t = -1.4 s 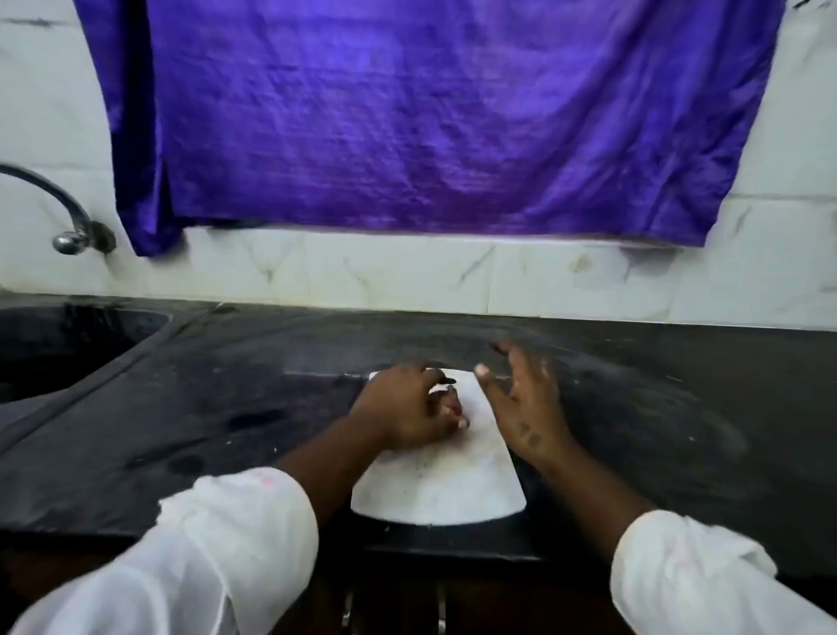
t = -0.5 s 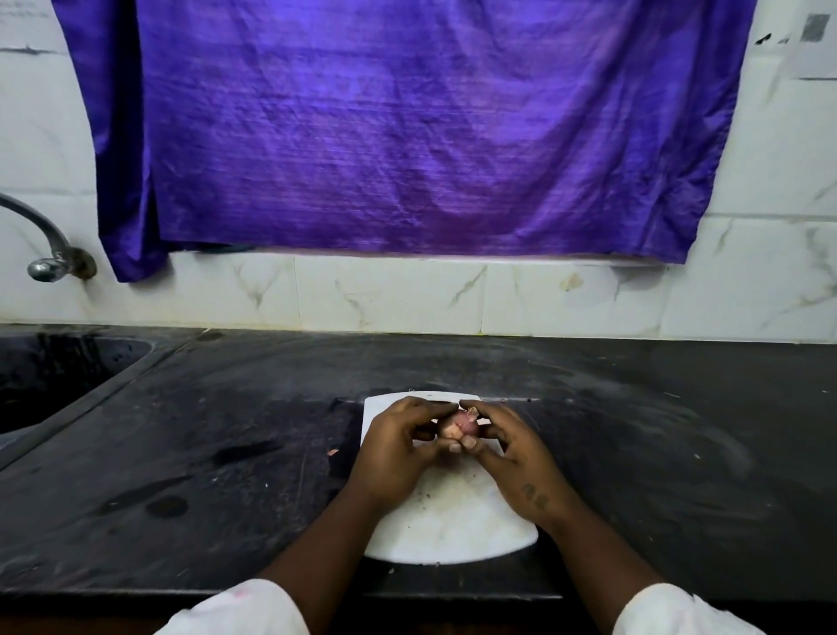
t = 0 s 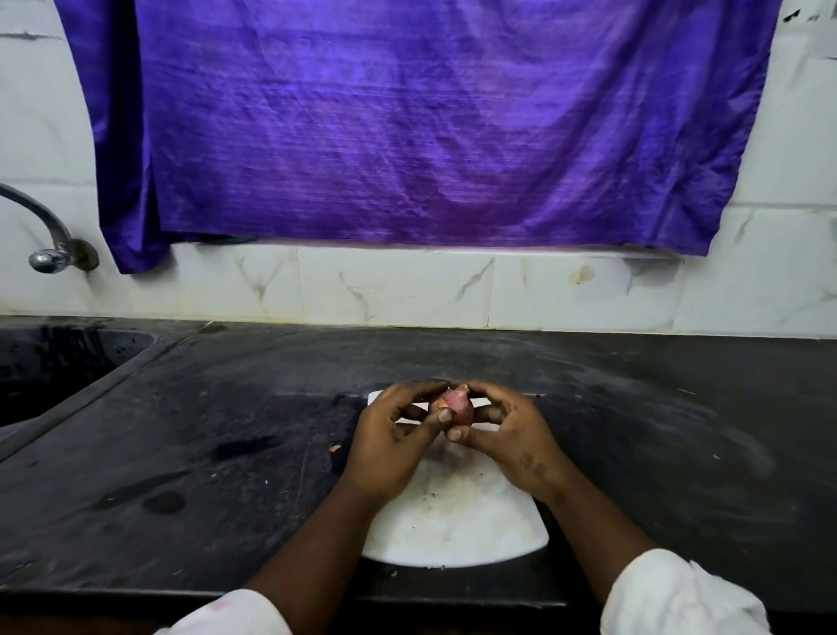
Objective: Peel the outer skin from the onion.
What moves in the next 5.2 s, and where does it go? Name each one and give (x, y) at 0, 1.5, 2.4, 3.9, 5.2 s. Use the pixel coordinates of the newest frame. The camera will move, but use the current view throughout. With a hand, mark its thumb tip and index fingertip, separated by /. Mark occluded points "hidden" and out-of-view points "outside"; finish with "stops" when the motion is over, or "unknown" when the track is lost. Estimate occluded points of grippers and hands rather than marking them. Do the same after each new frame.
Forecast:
small red onion: (454, 407) (461, 398) (466, 394) (468, 390) (459, 384)
left hand: (445, 409)/(446, 382) (448, 400)/(449, 385) (445, 392)/(450, 349) (444, 397)/(440, 332) (442, 382)/(426, 339)
right hand: (448, 436)/(452, 386) (454, 420)/(460, 374) (459, 407)/(463, 369) (460, 401)/(469, 370) (454, 408)/(460, 366)

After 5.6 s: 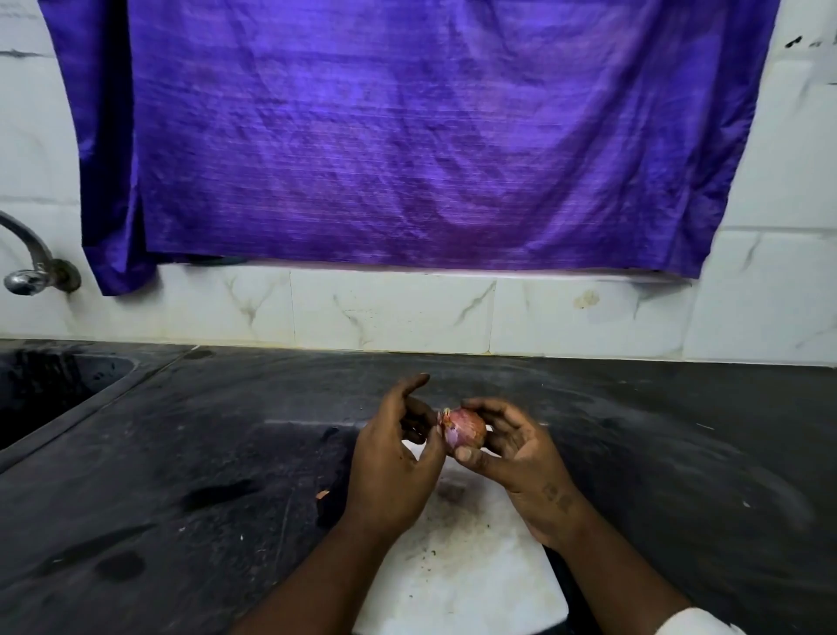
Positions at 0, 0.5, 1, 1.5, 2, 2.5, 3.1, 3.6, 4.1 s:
left hand: (441, 428)/(425, 374) (424, 433)/(416, 385) (458, 422)/(429, 375) (456, 425)/(427, 378) (451, 423)/(426, 377) (448, 428)/(425, 376) (423, 417)/(426, 384) (438, 426)/(433, 382) (433, 422)/(430, 376)
right hand: (455, 455)/(466, 405) (477, 432)/(472, 393) (463, 449)/(471, 401) (459, 451)/(465, 403) (461, 452)/(466, 402) (458, 458)/(465, 408) (471, 431)/(473, 398) (469, 442)/(461, 408) (468, 445)/(463, 410)

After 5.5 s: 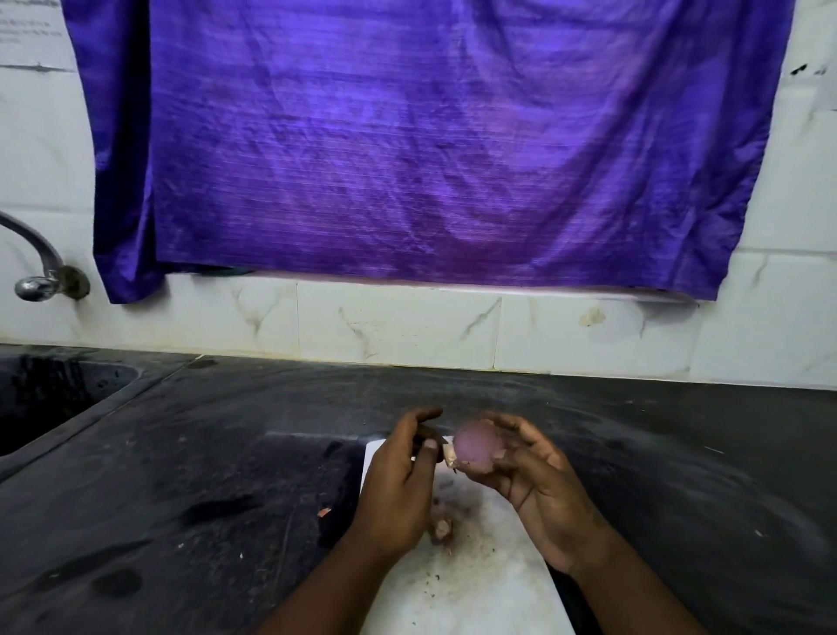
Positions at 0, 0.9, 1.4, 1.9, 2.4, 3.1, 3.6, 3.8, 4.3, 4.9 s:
small red onion: (477, 444) (483, 433) (476, 453) (471, 456) (470, 458) (465, 461) (477, 448) (478, 446) (468, 466) (459, 466)
left hand: (428, 436)/(442, 410) (445, 468)/(454, 428) (459, 442)/(450, 400) (449, 451)/(442, 397) (451, 447)/(435, 387) (437, 434)/(442, 394) (407, 440)/(415, 405) (424, 454)/(434, 417) (443, 448)/(455, 407) (428, 437)/(438, 399)
right hand: (489, 458)/(480, 422) (483, 452)/(486, 412) (469, 471)/(471, 429) (465, 477)/(468, 430) (470, 471)/(470, 428) (473, 475)/(468, 428) (486, 470)/(482, 421) (483, 461)/(481, 420) (459, 487)/(462, 438) (460, 498)/(465, 432)

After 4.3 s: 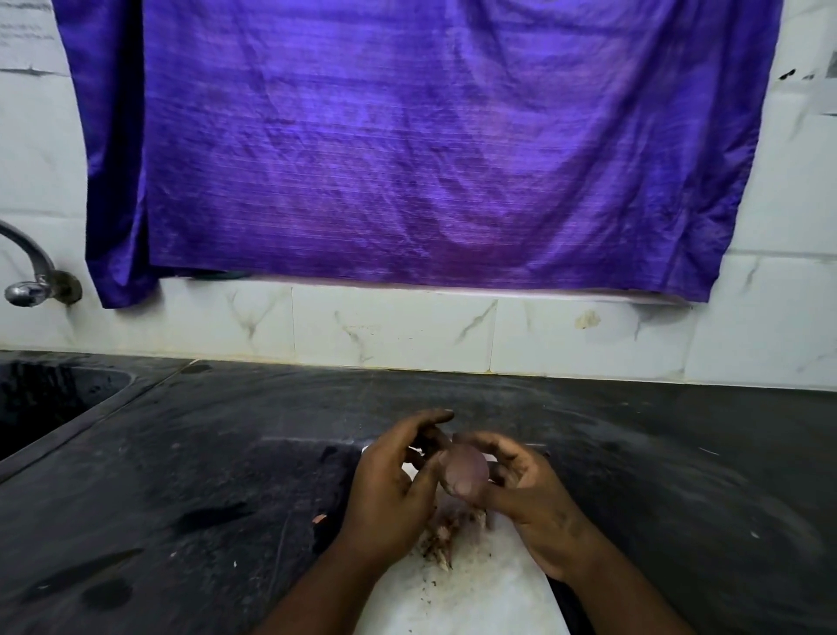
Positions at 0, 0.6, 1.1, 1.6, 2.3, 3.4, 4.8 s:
small red onion: (464, 470) (455, 470) (456, 469) (476, 445) (470, 466) (470, 470) (463, 467)
left hand: (439, 452)/(451, 411) (424, 441)/(434, 402) (396, 440)/(406, 401) (394, 458)/(402, 430) (458, 455)/(443, 418) (450, 465)/(447, 416) (446, 453)/(445, 407)
right hand: (455, 492)/(459, 441) (456, 503)/(461, 435) (461, 507)/(459, 435) (481, 462)/(476, 428) (455, 491)/(465, 437) (449, 505)/(468, 448) (458, 474)/(458, 441)

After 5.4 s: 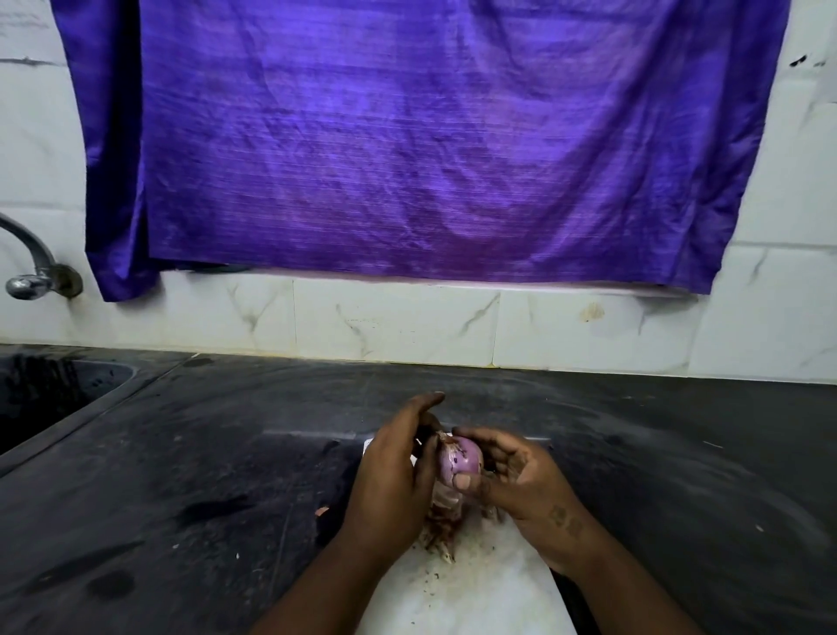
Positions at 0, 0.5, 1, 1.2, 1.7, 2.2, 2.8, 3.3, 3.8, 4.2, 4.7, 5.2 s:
small red onion: (460, 461) (467, 448) (466, 446) (466, 450) (467, 457) (469, 461) (475, 450) (469, 463) stops
left hand: (430, 438)/(441, 395) (443, 436)/(440, 394) (409, 441)/(422, 408) (409, 440)/(430, 426) (439, 442)/(446, 412) (440, 447)/(433, 391) (442, 446)/(439, 397) (443, 451)/(448, 404) (439, 452)/(435, 411) (444, 443)/(445, 406) (440, 452)/(436, 405) (449, 446)/(450, 397)
right hand: (459, 485)/(458, 433) (465, 473)/(465, 423) (472, 469)/(468, 420) (471, 463)/(462, 424) (469, 458)/(455, 428) (463, 461)/(449, 429) (465, 460)/(467, 411) (455, 484)/(456, 424) (454, 498)/(455, 436) (456, 490)/(460, 430) (460, 497)/(459, 437) (464, 493)/(463, 433)

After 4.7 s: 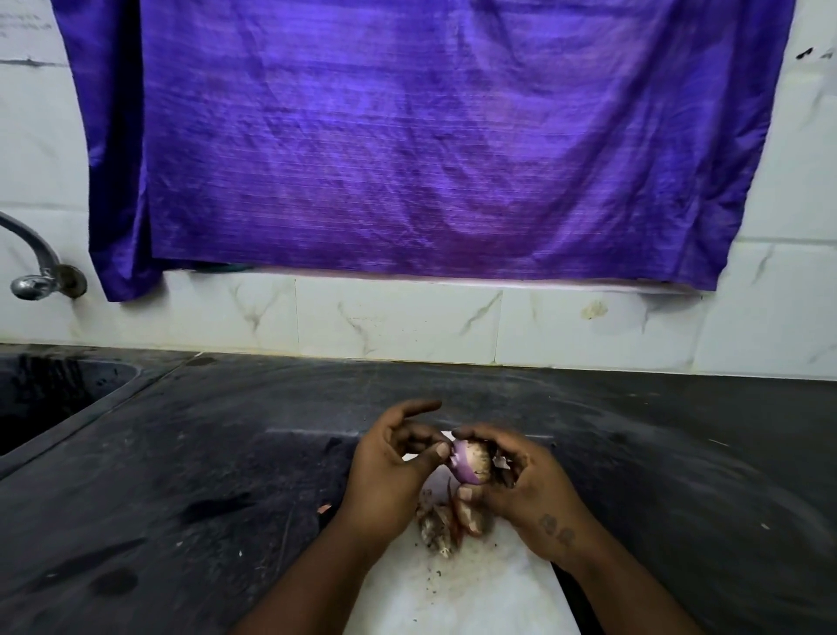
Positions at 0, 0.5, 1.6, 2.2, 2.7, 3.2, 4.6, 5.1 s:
left hand: (442, 449)/(438, 403) (451, 444)/(452, 394) (435, 444)/(434, 402) (445, 449)/(449, 406) (451, 454)/(457, 406) (452, 464)/(461, 409) (455, 450)/(449, 411) (451, 450)/(447, 414)
right hand: (462, 495)/(460, 435) (466, 491)/(464, 431) (463, 490)/(461, 425) (471, 457)/(466, 415) (467, 463)/(464, 418) (473, 475)/(461, 427) (472, 467)/(470, 430) (468, 472)/(468, 431)

